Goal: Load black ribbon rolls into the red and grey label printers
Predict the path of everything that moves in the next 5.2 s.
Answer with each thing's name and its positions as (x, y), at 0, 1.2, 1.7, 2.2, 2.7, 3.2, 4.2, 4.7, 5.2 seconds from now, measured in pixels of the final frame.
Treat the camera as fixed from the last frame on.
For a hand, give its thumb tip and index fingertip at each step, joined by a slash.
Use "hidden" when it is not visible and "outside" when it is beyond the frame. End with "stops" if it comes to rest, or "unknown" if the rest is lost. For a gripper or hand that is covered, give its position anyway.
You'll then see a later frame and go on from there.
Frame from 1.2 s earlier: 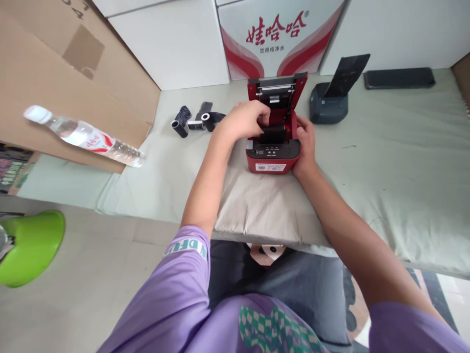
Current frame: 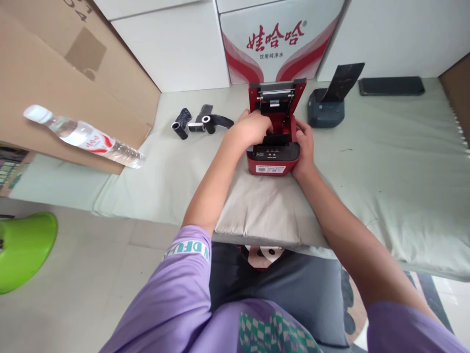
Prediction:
black ribbon roll: (275, 138) (272, 120) (273, 126) (279, 131) (279, 139) (281, 132) (279, 134) (276, 130) (275, 124)
red label printer's hinged lid: (277, 97) (277, 97) (277, 97) (277, 97) (277, 97) (277, 97) (277, 97) (282, 105) (287, 114)
left hand: (263, 136)/(269, 139) (264, 118)/(262, 127) (268, 130)/(266, 131) (273, 136)/(273, 136) (268, 138)/(270, 143) (285, 143)/(273, 141) (267, 136)/(270, 138) (267, 124)/(268, 126) (274, 115)/(273, 120)
right hand: (299, 131)/(293, 121) (298, 130)/(293, 121) (296, 130)/(291, 121) (296, 131)/(292, 121) (295, 131)/(292, 121) (296, 131)/(295, 118) (290, 127)/(289, 101) unknown

